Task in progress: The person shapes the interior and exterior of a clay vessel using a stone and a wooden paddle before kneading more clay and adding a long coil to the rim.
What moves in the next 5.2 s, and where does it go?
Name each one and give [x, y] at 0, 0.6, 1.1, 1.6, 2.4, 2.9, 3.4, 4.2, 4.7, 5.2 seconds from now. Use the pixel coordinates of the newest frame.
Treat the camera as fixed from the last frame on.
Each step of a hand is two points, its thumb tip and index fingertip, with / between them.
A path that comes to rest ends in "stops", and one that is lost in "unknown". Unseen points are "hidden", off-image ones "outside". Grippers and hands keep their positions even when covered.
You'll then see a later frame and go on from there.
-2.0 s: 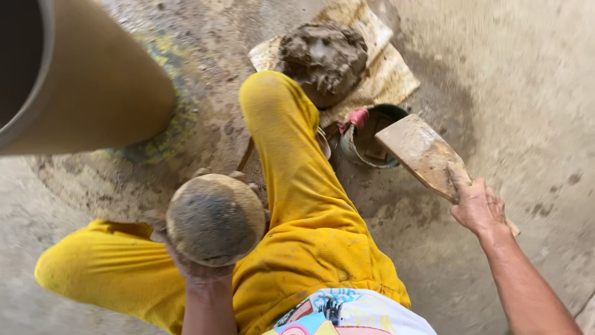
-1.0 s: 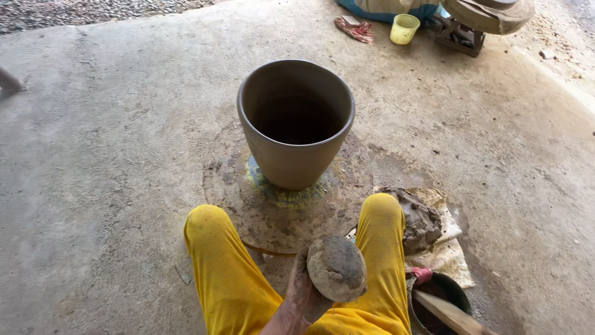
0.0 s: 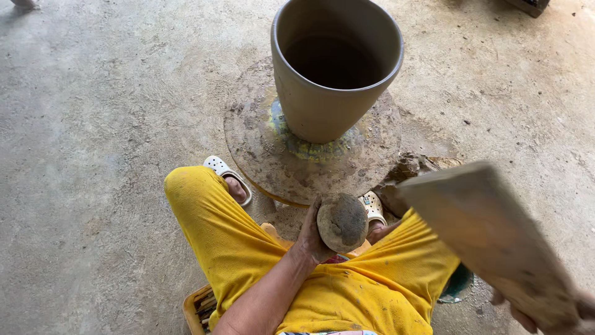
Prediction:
round stone: [342, 222] [335, 226] [329, 198] [330, 66] [322, 111] [312, 107] [311, 106] [318, 115] [324, 114] [327, 117]
wooden paddle: [493, 244] [438, 244] [494, 144] [390, 149] [344, 153] [337, 142] [402, 146] [334, 148] [378, 141] [384, 152]
tall clay vessel: [335, 65] [335, 65] [335, 65] [335, 65] [300, 74] [301, 77] [306, 77] [305, 77] [315, 77] [320, 70]
round pottery wheel: [312, 133] [312, 133] [312, 133] [309, 136] [307, 135] [309, 137] [314, 134] [315, 134] [317, 131] [322, 127]
left hand: [317, 194]/[353, 198] [309, 199]/[342, 199] [298, 181]/[337, 177] [353, 32]/[345, 48] [336, 85]/[337, 105] [328, 79]/[327, 98] [324, 83]/[325, 98] [330, 89]/[331, 108] [341, 89]/[339, 103] [342, 89]/[337, 106]
right hand: [508, 306]/[495, 277] [505, 308]/[475, 276] [464, 225]/[457, 195] [360, 179]/[401, 169] [320, 187]/[320, 183] [319, 187]/[337, 156] [342, 175]/[350, 164] [328, 185]/[341, 160] [337, 186]/[353, 160] [340, 179]/[352, 167]

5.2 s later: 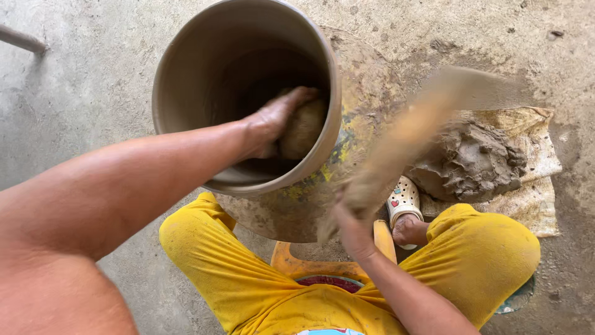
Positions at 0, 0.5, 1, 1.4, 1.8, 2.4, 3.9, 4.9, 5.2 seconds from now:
round stone: [303, 128] [294, 118] [301, 121] [297, 129] [299, 132] [302, 119] [299, 99] [294, 99] [286, 101]
wooden paddle: [402, 147] [463, 119] [346, 136] [351, 132] [377, 126] [354, 113] [343, 121] [424, 97] [370, 108]
round pottery wheel: [305, 138] [303, 138] [303, 138] [306, 142] [308, 144] [305, 144] [299, 149] [295, 145] [298, 143]
left hand: [309, 87]/[318, 102] [304, 84]/[314, 103] [311, 81]/[323, 99] [310, 87]/[322, 104] [313, 92]/[319, 100] [309, 81]/[316, 92] [300, 58]/[299, 57] [297, 63]/[293, 55] [288, 72]/[286, 62]
right hand: [344, 198]/[359, 178] [366, 172]/[378, 151] [339, 205]/[357, 159] [347, 207]/[361, 160] [349, 201]/[369, 158] [348, 187]/[371, 141] [332, 195]/[352, 152] [351, 178]/[357, 155] [344, 184]/[354, 154]

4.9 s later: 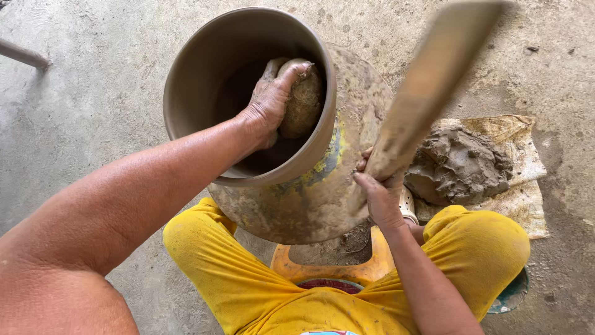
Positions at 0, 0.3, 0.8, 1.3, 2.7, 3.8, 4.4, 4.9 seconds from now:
round stone: [300, 100] [292, 101] [295, 98] [294, 99] [311, 94] [314, 89] [312, 88] [317, 109]
wooden paddle: [423, 100] [371, 111] [338, 111] [397, 98] [452, 94] [357, 100] [454, 111] [355, 129]
tall clay vessel: [249, 98] [248, 97] [247, 106] [246, 98] [263, 89] [262, 94] stops
left hand: [305, 65]/[299, 58] [296, 73]/[294, 65] [294, 64]/[293, 64] [296, 65]/[293, 54] [319, 66]/[305, 57] [316, 53]/[307, 53] [314, 55]/[306, 55] [323, 79]/[315, 77]
right hand: [353, 179]/[359, 156] [346, 184]/[356, 156] [347, 186]/[361, 136] [355, 176]/[372, 142] [359, 171]/[360, 159] [348, 176]/[358, 140] [350, 181]/[358, 163] [334, 191]/[338, 174]

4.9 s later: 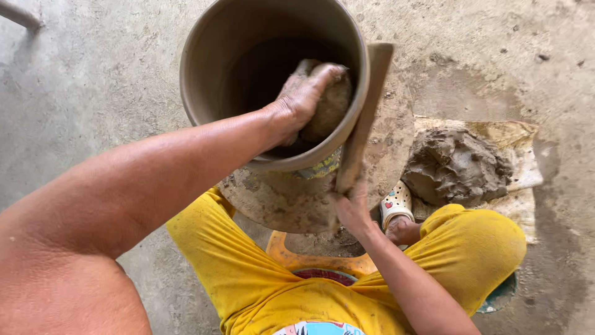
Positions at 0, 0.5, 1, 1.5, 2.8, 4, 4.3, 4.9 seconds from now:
round stone: [329, 102] [321, 87] [332, 100] [317, 99] [321, 105] [328, 85] [319, 72] [339, 44]
wooden paddle: [363, 126] [450, 98] [366, 119] [348, 139] [398, 130] [389, 103] [378, 110] [389, 80]
tall clay vessel: [274, 81] [275, 82] [275, 76] [259, 78] [268, 78] [277, 70] [275, 80] [287, 72]
left hand: [340, 71]/[329, 68] [337, 56]/[317, 41] [349, 64]/[336, 60] [335, 65]/[317, 58] [338, 69]/[325, 66] [338, 63]/[318, 55] [321, 49]/[307, 24] [354, 21]/[331, 2]
right hand: [335, 187]/[341, 170] [349, 166]/[354, 154] [332, 186]/[342, 172] [343, 196]/[361, 153] [348, 183]/[353, 170] [351, 185]/[368, 152] [339, 182]/[362, 150] [360, 156]/[375, 128]

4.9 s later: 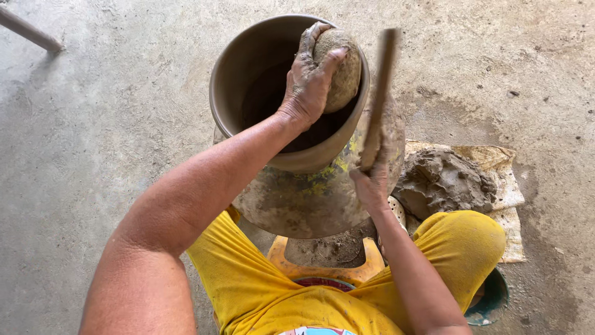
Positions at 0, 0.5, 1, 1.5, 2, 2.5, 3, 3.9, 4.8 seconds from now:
round stone: [337, 71] [332, 83] [338, 80] [343, 81] [344, 77] [341, 78] [335, 79] [342, 80] [340, 81]
wooden paddle: [378, 104] [413, 121] [415, 111] [367, 121] [368, 120] [368, 119] [387, 118] [408, 122] [369, 118]
left hand: [351, 52]/[331, 36] [333, 61]/[330, 39] [342, 51]/[340, 35] [346, 55]/[342, 35] [351, 53]/[348, 38] [347, 56]/[335, 42] [339, 57]/[336, 38] [347, 55]/[345, 40] [348, 61]/[345, 43]
right hand: [352, 171]/[366, 146] [341, 182]/[358, 154] [353, 169]/[368, 145] [344, 179]/[356, 157] [339, 182]/[351, 155] [345, 181]/[364, 148] [351, 180]/[368, 155] [343, 175]/[350, 161] [341, 178]/[356, 148]

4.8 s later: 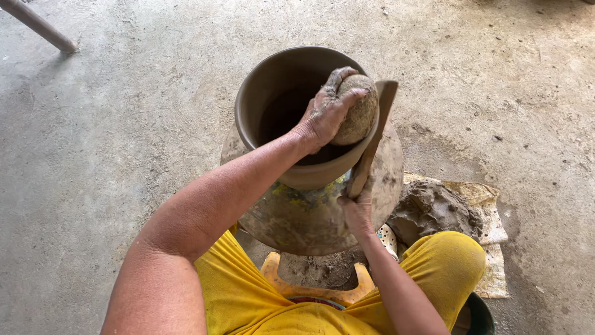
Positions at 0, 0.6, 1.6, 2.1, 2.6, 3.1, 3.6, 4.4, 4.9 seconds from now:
wooden paddle: [372, 145] [411, 155] [404, 152] [381, 152] [378, 146] [412, 156] [377, 148] [365, 153] [372, 147]
right hand: [340, 199]/[357, 172] [348, 195]/[347, 189] [350, 202]/[368, 183] [342, 200]/[350, 187] [342, 202]/[351, 187] [345, 200]/[365, 180] [340, 196]/[355, 187] [347, 197]/[350, 190] [348, 203]/[355, 190]

